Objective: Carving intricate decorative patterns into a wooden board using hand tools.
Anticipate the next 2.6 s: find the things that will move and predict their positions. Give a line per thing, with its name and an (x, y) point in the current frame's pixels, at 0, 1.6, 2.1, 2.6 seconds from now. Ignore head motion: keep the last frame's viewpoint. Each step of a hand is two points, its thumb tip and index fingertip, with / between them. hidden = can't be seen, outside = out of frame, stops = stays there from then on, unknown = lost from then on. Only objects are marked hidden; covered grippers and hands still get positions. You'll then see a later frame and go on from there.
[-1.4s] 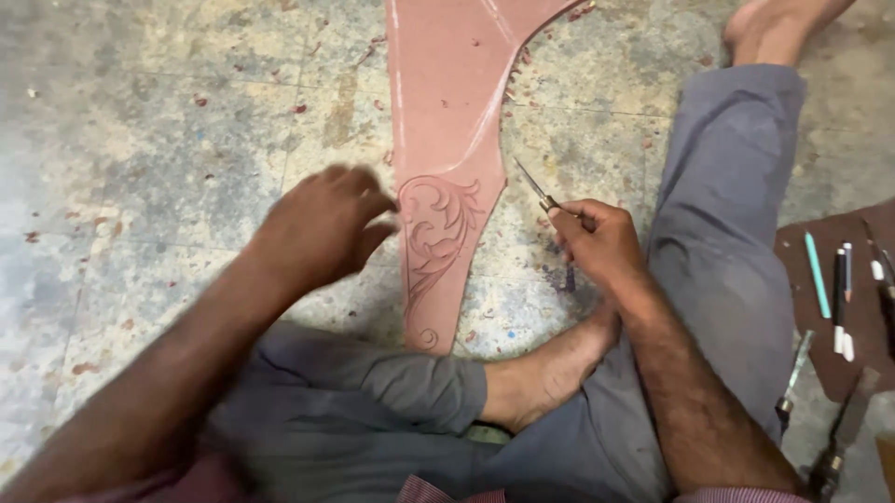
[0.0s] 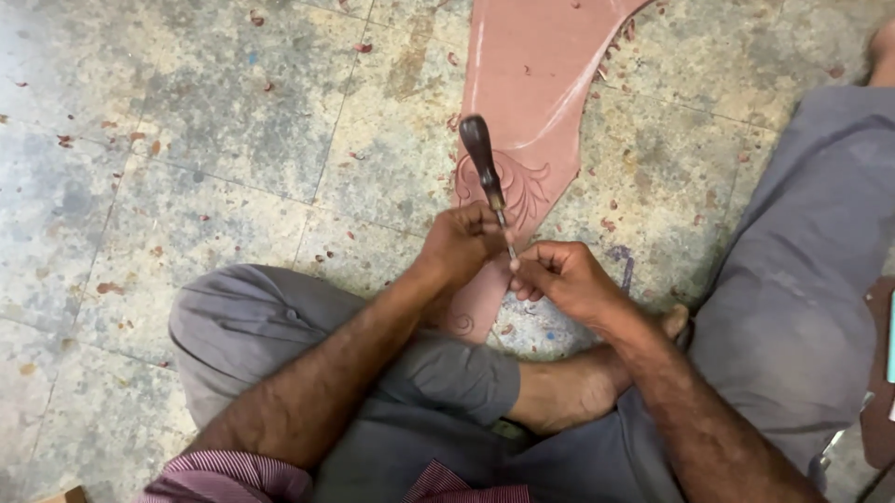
carving chisel with dark wooden handle: (494, 193) (596, 106) stops
left hand: (510, 236)/(510, 230) (544, 155)/(567, 149) (543, 147)/(570, 146) (538, 152)/(562, 152)

